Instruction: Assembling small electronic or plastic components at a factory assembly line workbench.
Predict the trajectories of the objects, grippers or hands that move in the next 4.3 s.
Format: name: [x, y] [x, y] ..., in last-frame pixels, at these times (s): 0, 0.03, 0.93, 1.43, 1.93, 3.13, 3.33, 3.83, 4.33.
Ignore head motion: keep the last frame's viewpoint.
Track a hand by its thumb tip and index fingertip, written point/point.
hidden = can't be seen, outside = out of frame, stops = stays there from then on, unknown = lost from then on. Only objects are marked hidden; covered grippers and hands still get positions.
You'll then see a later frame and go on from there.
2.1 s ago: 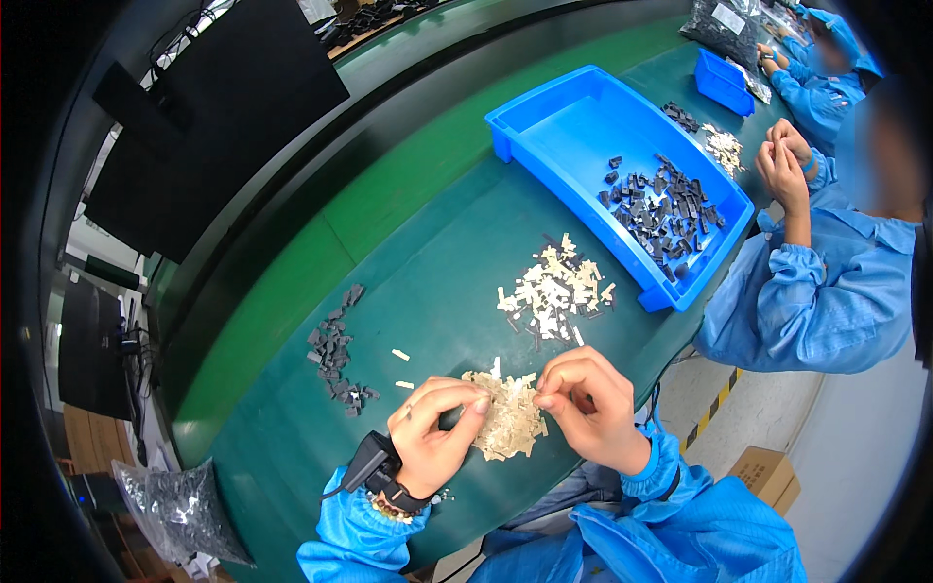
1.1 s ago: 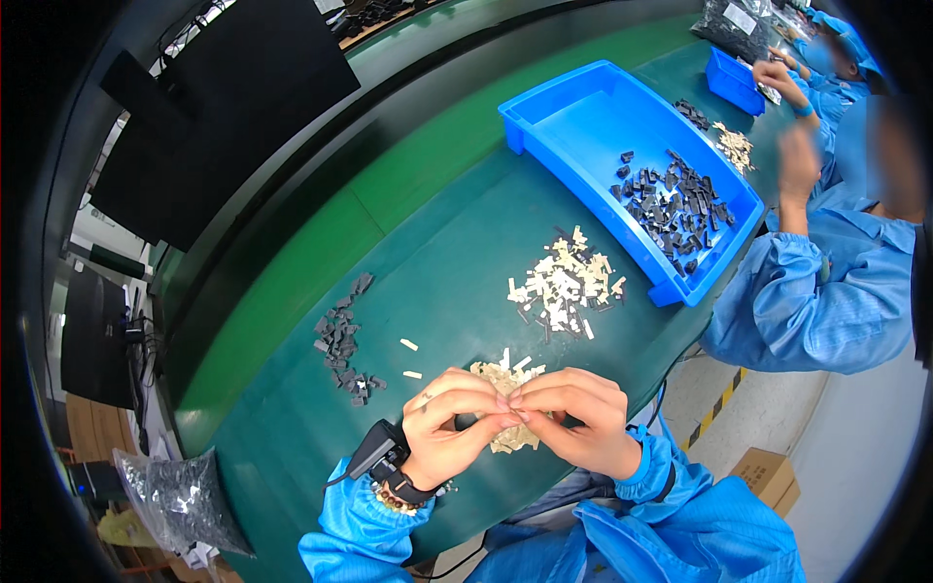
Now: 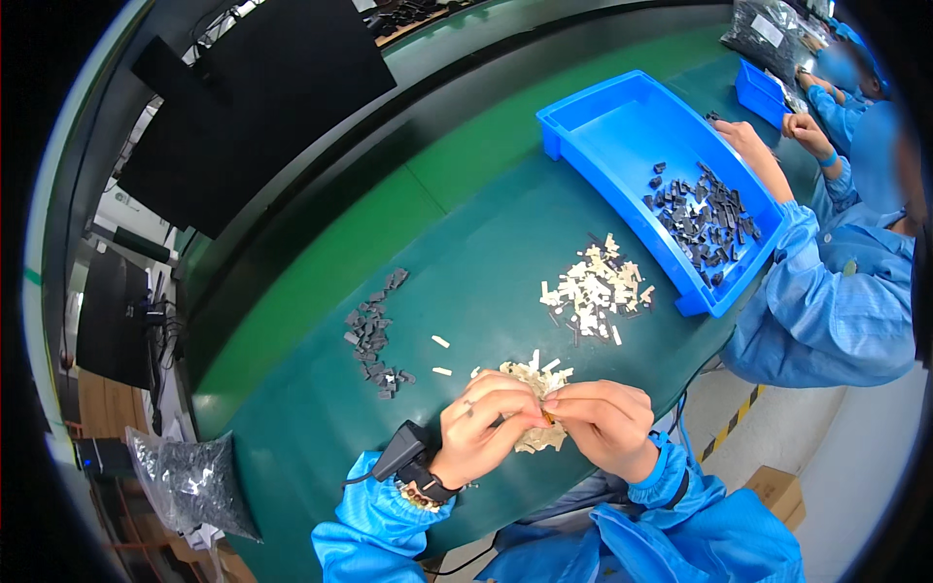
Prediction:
small black adhesive strip: [548, 417] [548, 418] [582, 358] [584, 356] [587, 355] [547, 395] [549, 392] [544, 400] [542, 400]
left hand: [540, 412]/[534, 408] [540, 412]/[535, 409] [393, 353]/[381, 339] [387, 355]/[379, 350] [469, 362]/[462, 353] [516, 403]/[514, 393] [517, 412]/[522, 403] [515, 420]/[527, 413] [515, 419]/[527, 413]
right hand: [555, 410]/[552, 402] [555, 410]/[552, 402] [580, 368]/[586, 364] [580, 366]/[585, 362] [585, 362]/[589, 363] [556, 397]/[553, 394] [551, 399]/[550, 400] [548, 407]/[550, 408] [547, 407]/[549, 407]

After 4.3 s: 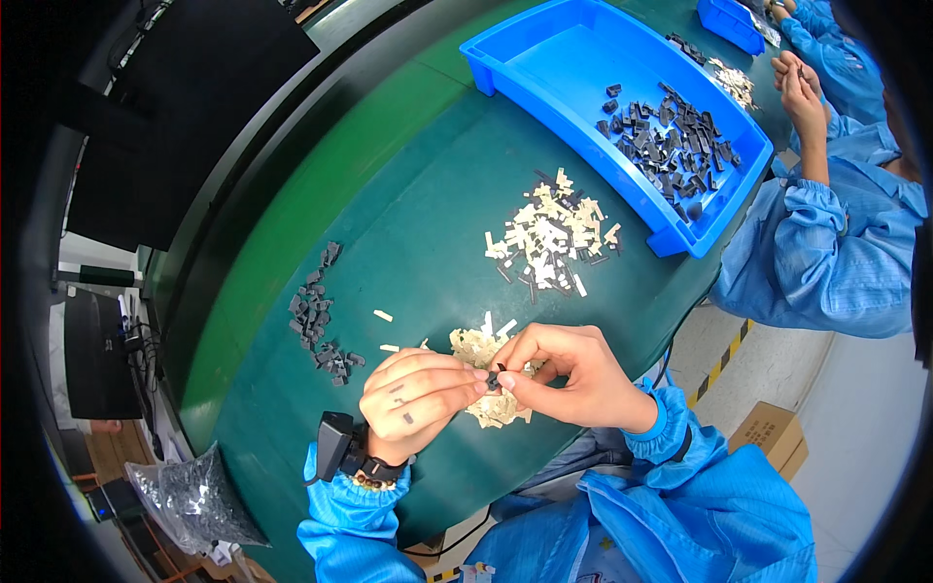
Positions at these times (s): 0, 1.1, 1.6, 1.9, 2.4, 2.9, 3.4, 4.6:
small black plastic part: [493, 380] [502, 411] [502, 401] [684, 204] hidden hidden hidden hidden
small black adhesive strip: hidden hidden hidden hidden hidden [540, 268] [507, 359] [516, 365]
left hand: [475, 393]/[484, 386] [502, 417]/[482, 411] [521, 416]/[481, 400] [510, 395]/[467, 368] [524, 397]/[493, 380] [523, 393]/[498, 375] [495, 368]/[488, 356] [503, 372]/[501, 365]
right hand: [506, 377]/[509, 376] [517, 411]/[511, 395] [506, 413]/[497, 393] [677, 223]/[695, 197] [556, 278]/[546, 260] [561, 274]/[555, 265] [517, 364]/[521, 346] [526, 356]/[531, 349]

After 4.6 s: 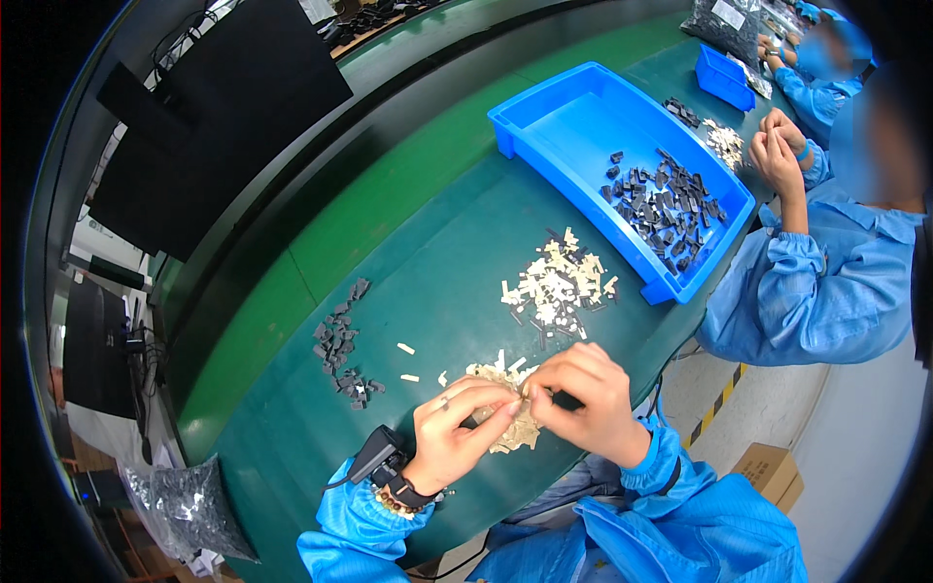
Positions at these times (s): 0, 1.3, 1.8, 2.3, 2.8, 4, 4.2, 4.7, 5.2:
small black adhesive strip: [523, 396] [513, 425] [512, 429] [522, 416] [548, 365] [520, 392] [518, 394] stops
left hand: [512, 403]/[511, 396] [510, 421]/[498, 416] [507, 424]/[499, 417] [519, 418]/[506, 410] [466, 409]/[473, 389] [490, 415]/[491, 402] stops
right hand: [533, 390]/[538, 383] [521, 424]/[520, 414] [517, 426]/[512, 416] [528, 415]/[525, 407] [547, 374]/[554, 371] [525, 400]/[522, 399] [521, 401]/[520, 403] stops

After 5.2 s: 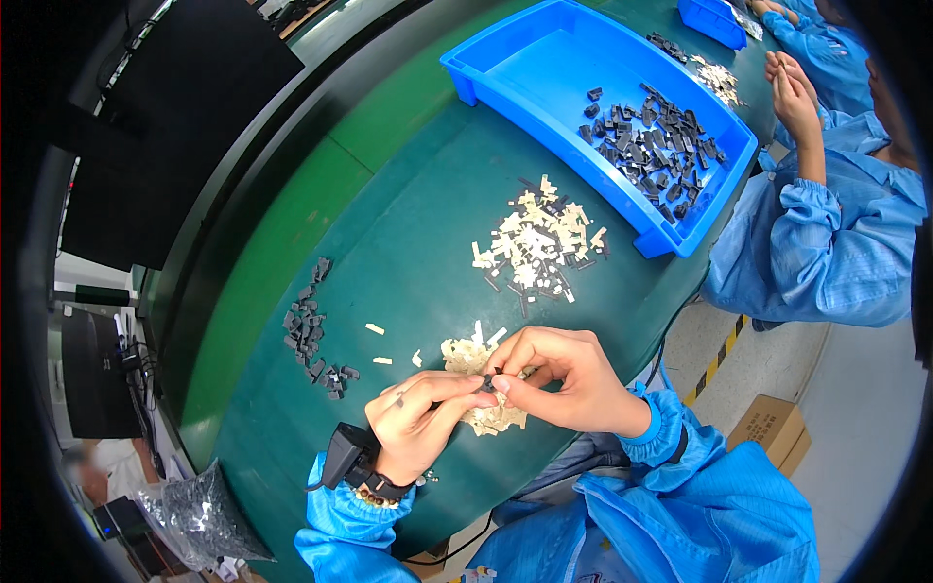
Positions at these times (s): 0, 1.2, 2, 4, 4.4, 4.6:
small black plastic part: [487, 383] [486, 396] [496, 404] hidden hidden hidden
left hand: [475, 389]/[473, 385] [474, 400]/[467, 391] [487, 403]/[467, 396] [490, 387]/[497, 373] stops
right hand: [502, 382]/[506, 380] [508, 396]/[508, 381] [500, 414]/[491, 392] [537, 280]/[543, 274] [548, 283]/[534, 272] [538, 288]/[531, 273]

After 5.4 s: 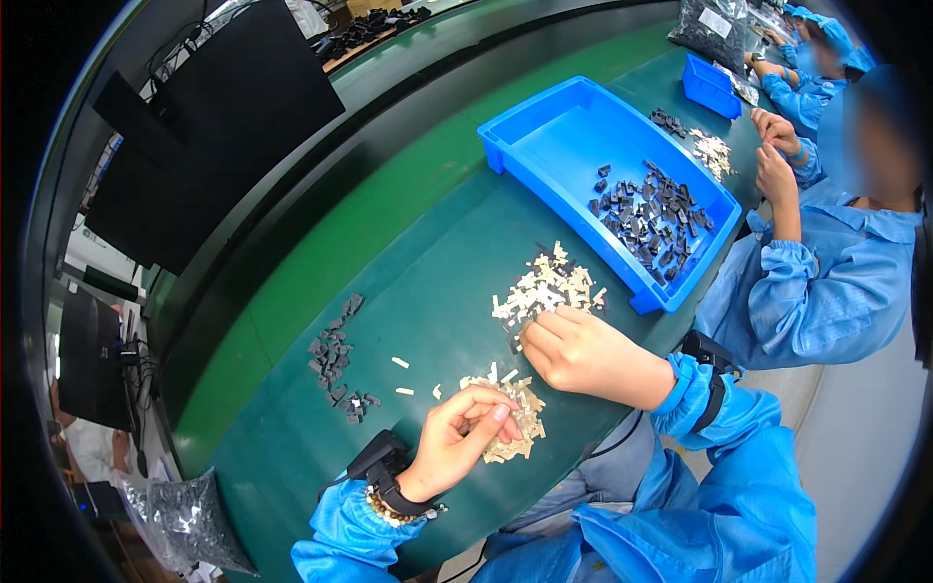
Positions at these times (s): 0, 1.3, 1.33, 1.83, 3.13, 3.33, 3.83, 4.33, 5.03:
small black adhesive strip: hidden [505, 412] [505, 412] [504, 416] [514, 438] hidden hidden hidden [518, 435]
left hand: [502, 411]/[512, 407] [498, 415]/[495, 406] [497, 415]/[494, 407] [497, 419]/[495, 413] [502, 444]/[508, 429] [503, 443]/[509, 427] [502, 442]/[508, 427] [497, 442]/[508, 426] [495, 437]/[506, 425]
right hand: [547, 357]/[544, 347] [517, 413]/[508, 402] [518, 413]/[508, 402] [511, 424]/[509, 406] [519, 443]/[518, 429] [515, 446]/[515, 428] [518, 443]/[518, 425] [521, 439]/[516, 422] [522, 438]/[526, 429]

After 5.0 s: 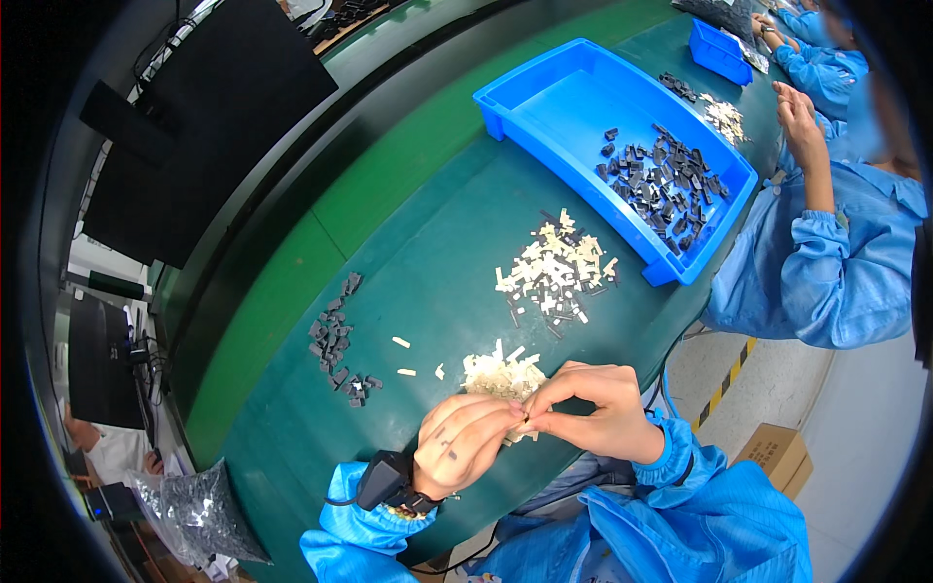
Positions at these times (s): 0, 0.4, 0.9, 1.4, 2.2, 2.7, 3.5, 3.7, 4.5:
small black adhesive strip: [525, 417] [524, 413] [514, 406] [520, 415] [517, 402] [514, 418] [522, 432] [524, 433] [538, 390]
left hand: [502, 419]/[512, 407] [502, 413]/[511, 405] [497, 414]/[502, 405] [501, 419]/[509, 412] [503, 406]/[502, 398] [517, 421]/[503, 408] [517, 430]/[509, 422] [515, 428]/[507, 421] [513, 414]/[504, 411]
right hand: [529, 421]/[533, 411] [523, 423]/[533, 408] [523, 419]/[527, 395] [523, 422]/[531, 409] [520, 402]/[526, 389] [517, 415]/[520, 407] [521, 422]/[521, 418] [525, 421]/[524, 417] [541, 389]/[544, 381]

